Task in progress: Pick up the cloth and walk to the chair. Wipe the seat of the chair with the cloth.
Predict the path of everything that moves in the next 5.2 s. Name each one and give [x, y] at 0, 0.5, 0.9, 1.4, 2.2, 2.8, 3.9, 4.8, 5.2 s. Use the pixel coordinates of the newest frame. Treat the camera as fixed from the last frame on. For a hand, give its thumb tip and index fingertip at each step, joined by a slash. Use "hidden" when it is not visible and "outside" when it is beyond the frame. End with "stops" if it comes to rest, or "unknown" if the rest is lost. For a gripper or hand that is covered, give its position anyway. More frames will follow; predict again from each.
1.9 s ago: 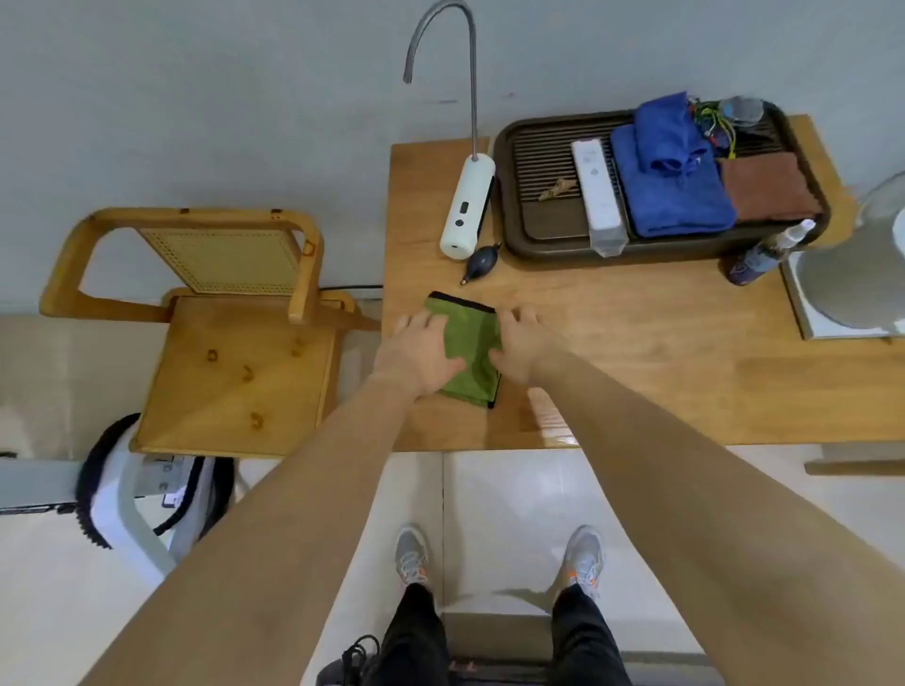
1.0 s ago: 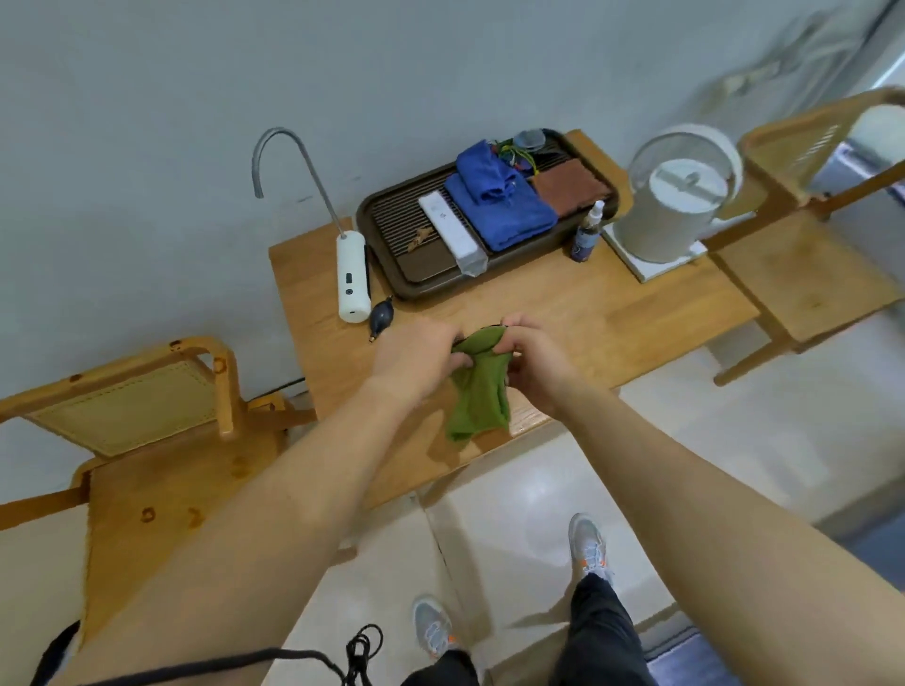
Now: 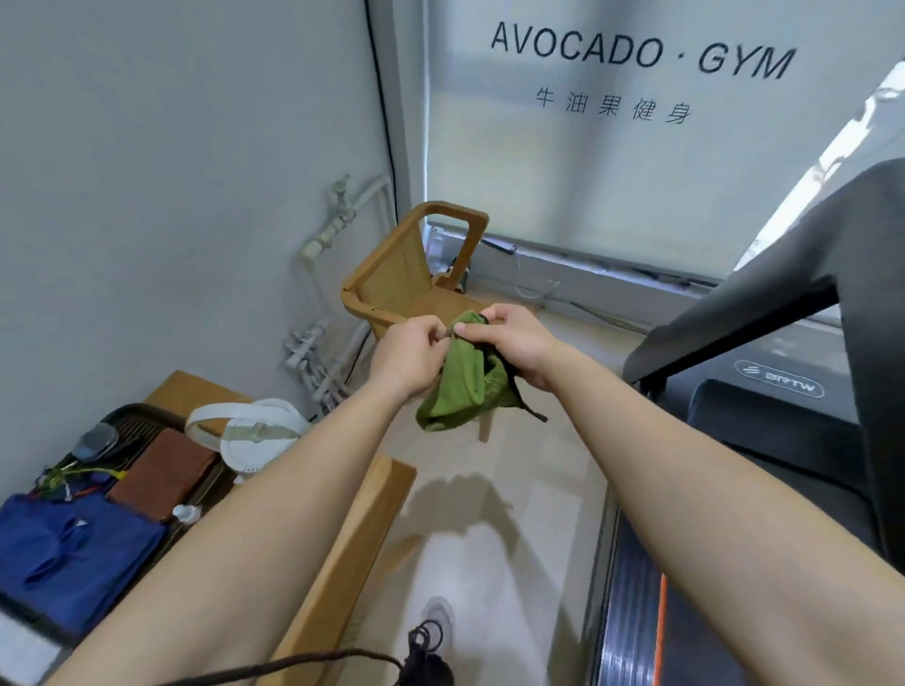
green cloth with black trim: [467, 379] [519, 268] [524, 220] [486, 208] [556, 260] [525, 256] [467, 310] [489, 367] [494, 366]
left hand: [449, 336]/[442, 351] [501, 246]/[495, 246] [504, 206]/[498, 207] [471, 199]/[466, 197] [549, 261]/[540, 268] [527, 261]/[523, 265] [455, 326]/[454, 334] [498, 392]/[489, 396] [502, 394]/[490, 397]
right hand: [450, 331]/[473, 331] [509, 229]/[532, 233] [502, 191]/[509, 200] [464, 195]/[467, 201] [538, 261]/[537, 249] [516, 256]/[513, 252] [459, 300]/[444, 298] [501, 359]/[486, 369] [516, 353]/[501, 362]

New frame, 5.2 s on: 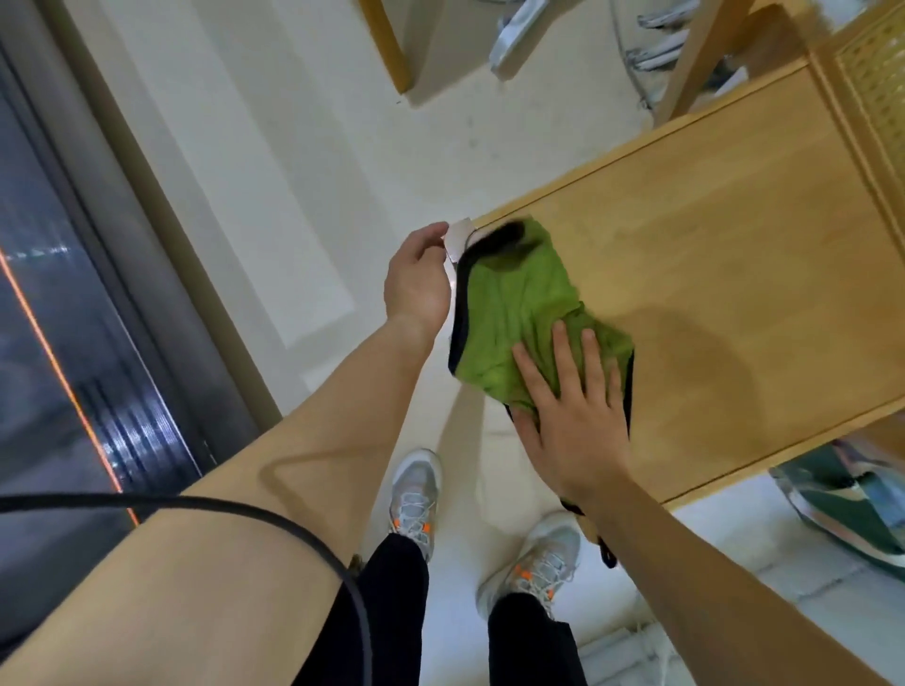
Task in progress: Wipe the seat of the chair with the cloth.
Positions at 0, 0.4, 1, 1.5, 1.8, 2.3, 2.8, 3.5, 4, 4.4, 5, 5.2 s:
green cloth with black trim: [530, 318] [496, 257] [458, 229] [554, 167] [676, 109] [508, 182] [628, 140] [538, 183] [473, 266] [482, 250] [505, 295] [563, 413]
left hand: [432, 257]/[450, 229] [445, 234]/[453, 239] [418, 231]/[413, 212] [547, 157]/[544, 149] [678, 98]/[662, 79] [492, 171]/[475, 218] [613, 124]/[613, 164] [524, 157]/[508, 202] [454, 314]/[458, 331] [459, 262]/[468, 246] [462, 316]/[505, 312] [528, 420]/[568, 419]
right hand: [521, 406]/[529, 346] [490, 327]/[496, 267] [448, 288]/[450, 246] [547, 175]/[559, 185] [677, 108]/[680, 116] [502, 205]/[517, 211] [611, 142]/[629, 152] [522, 191]/[538, 191] [471, 350]/[455, 285] [477, 335]/[470, 277] [502, 391]/[486, 316] [552, 505]/[538, 431]

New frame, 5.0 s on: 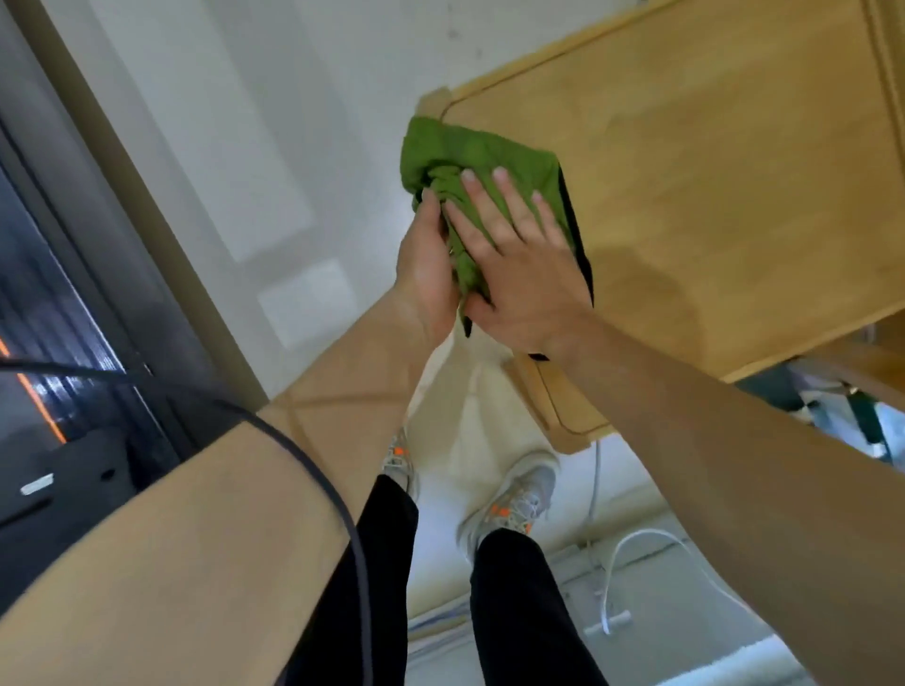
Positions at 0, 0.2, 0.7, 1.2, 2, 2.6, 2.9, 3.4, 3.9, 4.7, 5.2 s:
green cloth with black trim: [481, 177] [536, 317] [498, 219] [583, 409] [810, 333] [855, 318] [856, 307] [640, 392] [813, 240] [655, 269] [669, 281]
left hand: [430, 197]/[480, 198] [499, 320]/[541, 323] [441, 206]/[502, 221] [550, 456]/[575, 435] [776, 342]/[825, 314] [822, 327]/[877, 302] [824, 325]/[884, 299] [572, 431]/[630, 396] [745, 215]/[785, 170] [610, 294]/[613, 237] [720, 163]/[764, 100]
right hand: [472, 292]/[458, 205] [518, 415]/[508, 337] [472, 315]/[467, 237] [539, 494]/[575, 432] [751, 367]/[799, 358] [801, 348]/[832, 338] [817, 343]/[840, 333] [594, 433]/[652, 414] [753, 222]/[808, 197] [642, 299]/[648, 238] [677, 255]/[692, 222]

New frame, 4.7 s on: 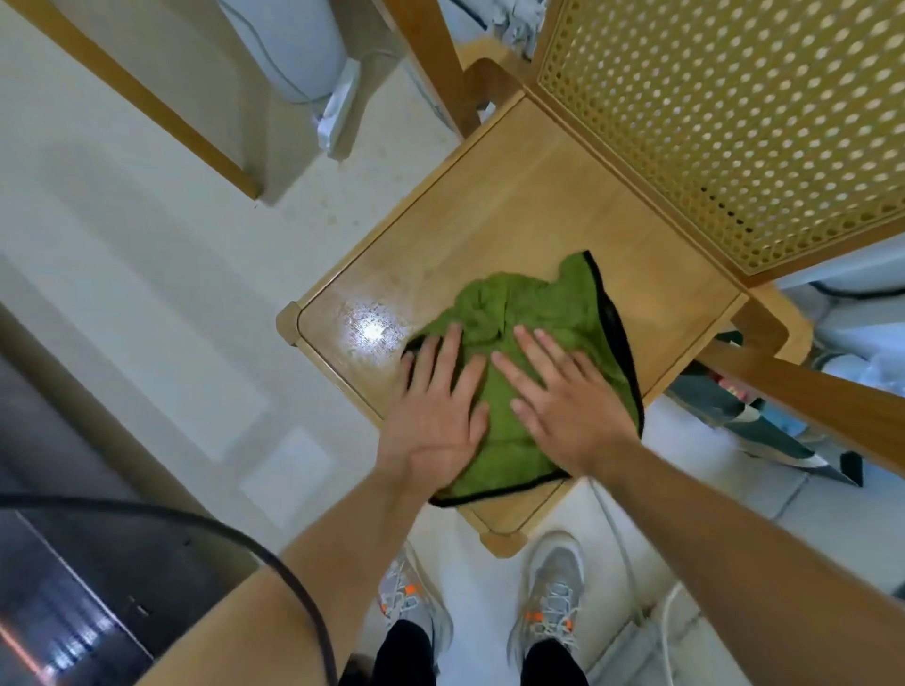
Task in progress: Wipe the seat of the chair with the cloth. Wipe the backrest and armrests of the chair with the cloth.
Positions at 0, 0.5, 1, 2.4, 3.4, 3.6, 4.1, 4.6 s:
green cloth with black trim: [512, 371] [494, 399] outside outside outside outside outside outside
left hand: [485, 405]/[471, 357] [467, 319]/[471, 273] unknown
right hand: [512, 398]/[495, 349] [502, 369]/[515, 331] unknown

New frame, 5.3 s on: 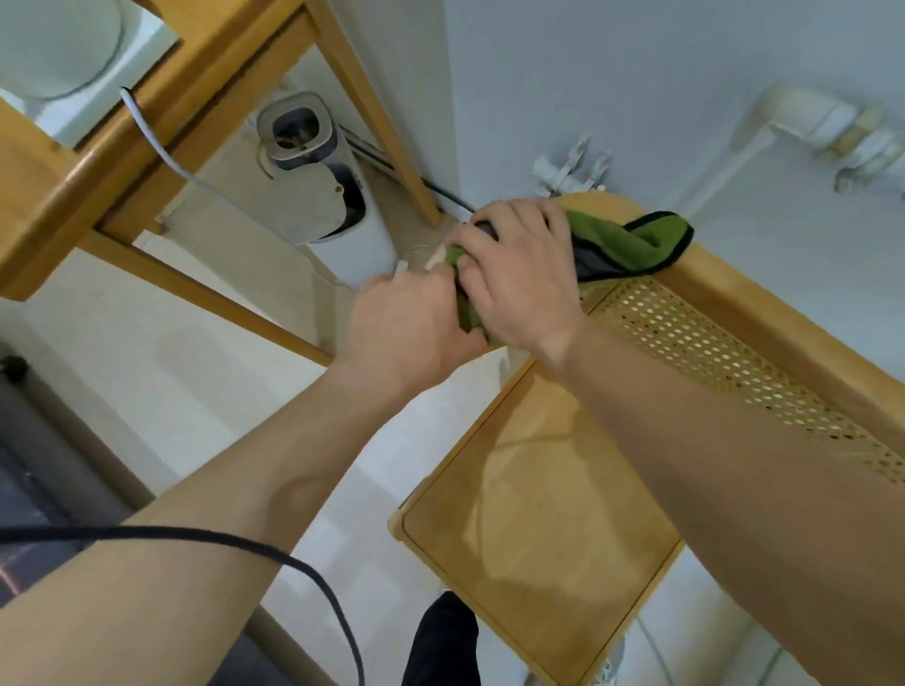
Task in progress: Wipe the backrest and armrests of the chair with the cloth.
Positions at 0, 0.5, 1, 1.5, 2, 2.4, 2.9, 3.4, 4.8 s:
green cloth with black trim: [587, 248] [461, 296] [498, 297] [520, 280] [516, 304] [500, 308] [478, 331] [562, 251] [612, 265]
left hand: [489, 316]/[446, 293] [425, 325]/[455, 288] [480, 246]/[531, 211] [529, 231]/[557, 185] [542, 232]/[557, 191] [527, 218]/[528, 196] [463, 294]/[466, 316] [513, 143]/[511, 180] [610, 230]/[645, 207]
right hand: [467, 253]/[461, 251] [446, 309]/[522, 306] [519, 300]/[499, 305] [598, 235]/[606, 223] [591, 239]/[584, 237] [565, 241]/[560, 227] [488, 329]/[504, 306] [665, 227]/[695, 205] [637, 259]/[673, 208]

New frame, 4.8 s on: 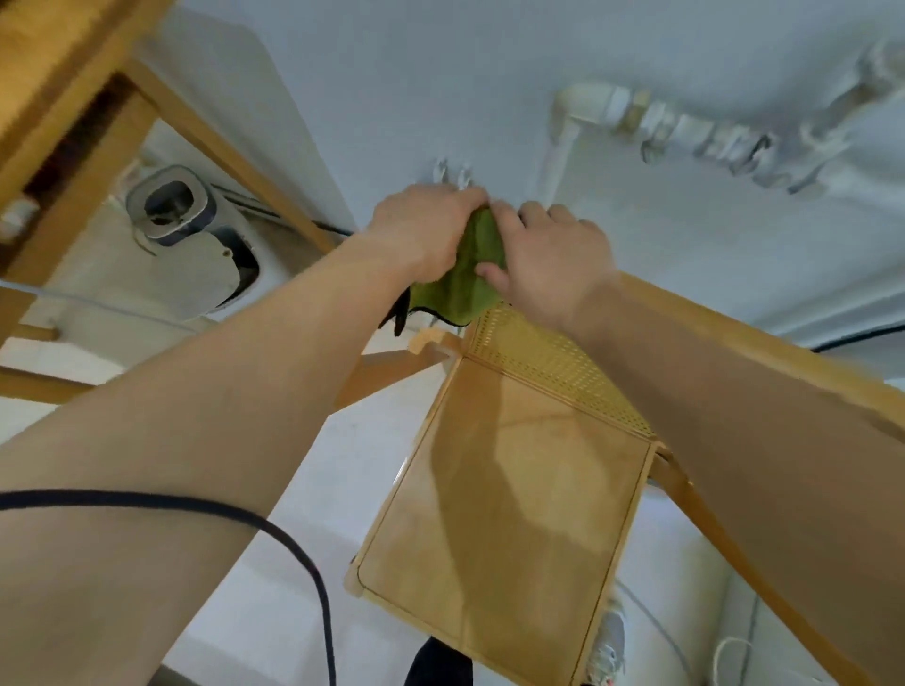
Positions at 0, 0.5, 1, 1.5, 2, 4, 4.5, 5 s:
green cloth with black trim: [464, 272] [735, 381] outside outside outside [712, 489] [784, 552] [832, 619]
left hand: [450, 241]/[479, 212] [718, 352]/[746, 320] [895, 482]/outside outside outside [727, 554]/[734, 553] [732, 498]/[728, 505] [852, 609]/[825, 578]
right hand: [480, 262]/[502, 207] [758, 379]/[780, 323] [894, 517]/outside outside outside [720, 474]/[706, 474] unknown

